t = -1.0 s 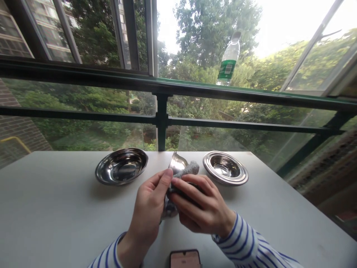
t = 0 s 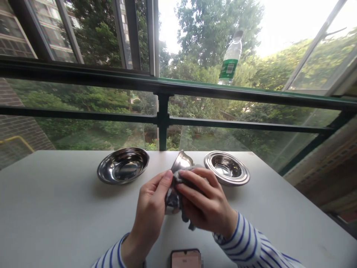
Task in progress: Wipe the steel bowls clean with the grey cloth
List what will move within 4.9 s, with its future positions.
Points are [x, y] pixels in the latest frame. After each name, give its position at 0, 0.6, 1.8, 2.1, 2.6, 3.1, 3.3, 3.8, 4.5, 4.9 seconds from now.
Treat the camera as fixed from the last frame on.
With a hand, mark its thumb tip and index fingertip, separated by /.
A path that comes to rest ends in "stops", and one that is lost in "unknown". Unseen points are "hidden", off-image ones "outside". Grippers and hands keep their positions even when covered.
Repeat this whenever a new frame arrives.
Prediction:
steel bowl: [177, 185] [184, 189] [184, 188] [181, 190] [180, 187] [177, 185] [177, 184] [181, 186] [178, 187] [180, 191]
grey cloth: [187, 186] [200, 193] [200, 191] [192, 189] [194, 192] [188, 195] [188, 194] [195, 194] [186, 194] [190, 192]
left hand: [172, 175]/[176, 184] [178, 178]/[184, 187] [182, 177]/[185, 191] [180, 177]/[183, 189] [177, 176]/[180, 187] [173, 171]/[176, 181] [174, 173]/[177, 181] [177, 175]/[180, 189] [177, 175]/[178, 187] [179, 177]/[181, 192]
right hand: [187, 199]/[177, 186] [201, 170]/[191, 162] [200, 172]/[189, 162] [194, 183]/[183, 172] [195, 182]/[184, 170] [191, 190]/[181, 179] [193, 188]/[185, 174] [198, 178]/[189, 166] [191, 192]/[179, 181] [194, 184]/[183, 174]

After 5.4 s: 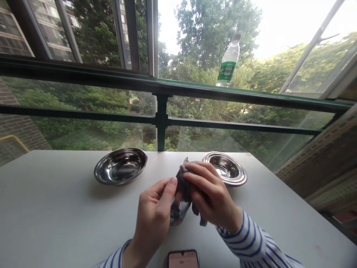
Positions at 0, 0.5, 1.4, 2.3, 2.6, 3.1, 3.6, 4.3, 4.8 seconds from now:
steel bowl: [180, 194] [180, 195] [180, 192] [177, 191] [175, 189] [179, 189] [184, 192] [181, 195] [178, 195]
grey cloth: [187, 188] [187, 189] [196, 195] [186, 193] [186, 186] [189, 197] [202, 194] [198, 196] [194, 198]
left hand: [178, 179]/[181, 195] [179, 180]/[182, 196] [175, 178]/[179, 192] [179, 174]/[183, 181] [177, 173]/[181, 169] [179, 178]/[182, 175] [183, 182]/[185, 178] [182, 180]/[183, 177] [179, 176]/[180, 180]
right hand: [194, 183]/[183, 172] [194, 186]/[182, 176] [195, 179]/[184, 169] [186, 194]/[179, 180] [182, 203]/[173, 185] [190, 191]/[180, 180] [202, 172]/[192, 163] [197, 180]/[186, 167] [194, 187]/[182, 174]

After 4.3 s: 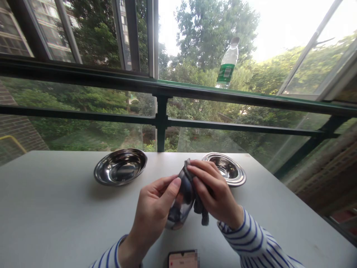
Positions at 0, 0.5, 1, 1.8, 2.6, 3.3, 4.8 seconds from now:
steel bowl: [181, 196] [178, 196] [175, 195] [177, 186] [181, 190] [179, 195] [183, 191]
grey cloth: [198, 197] [194, 199] [188, 198] [188, 195] [196, 194] [189, 196] [201, 195]
left hand: [182, 181]/[183, 178] [179, 177]/[181, 181] [179, 176]/[182, 171] [174, 172]/[180, 182] [180, 176]/[185, 187] [180, 176]/[183, 188] [179, 179]/[181, 190]
right hand: [197, 181]/[186, 169] [194, 189]/[182, 175] [192, 197]/[180, 182] [191, 191]/[184, 177] [197, 182]/[187, 171] [192, 189]/[180, 176] [203, 171]/[193, 161]

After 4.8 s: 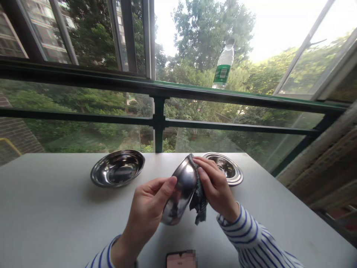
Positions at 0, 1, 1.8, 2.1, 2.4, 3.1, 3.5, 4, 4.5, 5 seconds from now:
steel bowl: [180, 191] [172, 189] [159, 211] [153, 201] [153, 196] [155, 206] [156, 208] [155, 209] stops
grey cloth: [199, 195] [198, 195] [185, 211] [185, 207] [175, 202] [177, 210] [171, 206] [169, 207] [171, 208] [172, 209]
left hand: [176, 179]/[179, 190] [163, 170]/[166, 179] [142, 188]/[147, 185] [128, 184]/[136, 178] [125, 185]/[136, 176] [131, 191]/[142, 183] [133, 193]/[143, 185] [132, 193]/[143, 184] [133, 194]/[144, 185] [135, 194]/[145, 185]
right hand: [200, 170]/[191, 161] [196, 171]/[188, 156] [180, 194]/[166, 176] [185, 190]/[176, 170] [179, 221]/[166, 205] [171, 243]/[159, 230] [167, 238]/[153, 226] [164, 247]/[149, 234] [168, 242]/[153, 229] [169, 232]/[155, 220]

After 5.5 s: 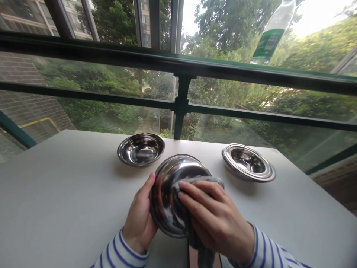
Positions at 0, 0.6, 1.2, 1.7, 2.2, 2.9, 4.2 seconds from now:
steel bowl: [180, 195] [180, 196] [180, 200] [181, 200] [182, 199] [183, 203] [181, 201]
grey cloth: [195, 197] [191, 192] [192, 207] [192, 191] [193, 198] [192, 201] [199, 210]
right hand: [193, 211]/[180, 196] [187, 221]/[172, 208] [193, 203]/[180, 185] [185, 223]/[169, 209] [189, 210]/[173, 196] [189, 216]/[172, 202] [197, 196]/[184, 182]

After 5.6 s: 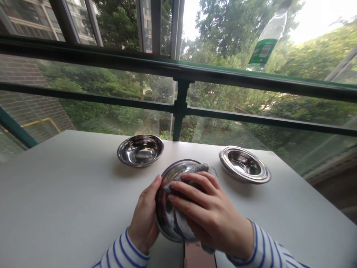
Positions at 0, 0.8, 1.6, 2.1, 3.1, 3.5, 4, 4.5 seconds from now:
steel bowl: [181, 200] [181, 198] [179, 193] [177, 193] stops
grey cloth: [189, 199] [188, 196] [215, 194] [203, 203] [202, 204] stops
left hand: [165, 178]/[171, 179] [164, 176]/[169, 179] [156, 173]/[165, 169] [156, 173]/[163, 167] [156, 172]/[163, 167] [155, 172]/[163, 167] [157, 172]/[164, 168] [154, 172]/[162, 167]
right hand: [188, 208]/[172, 194] [186, 207]/[171, 193] [214, 170]/[206, 159] [203, 185]/[192, 168] [202, 182]/[190, 168] [201, 184]/[188, 170] [204, 181]/[190, 167] [200, 184]/[187, 171]

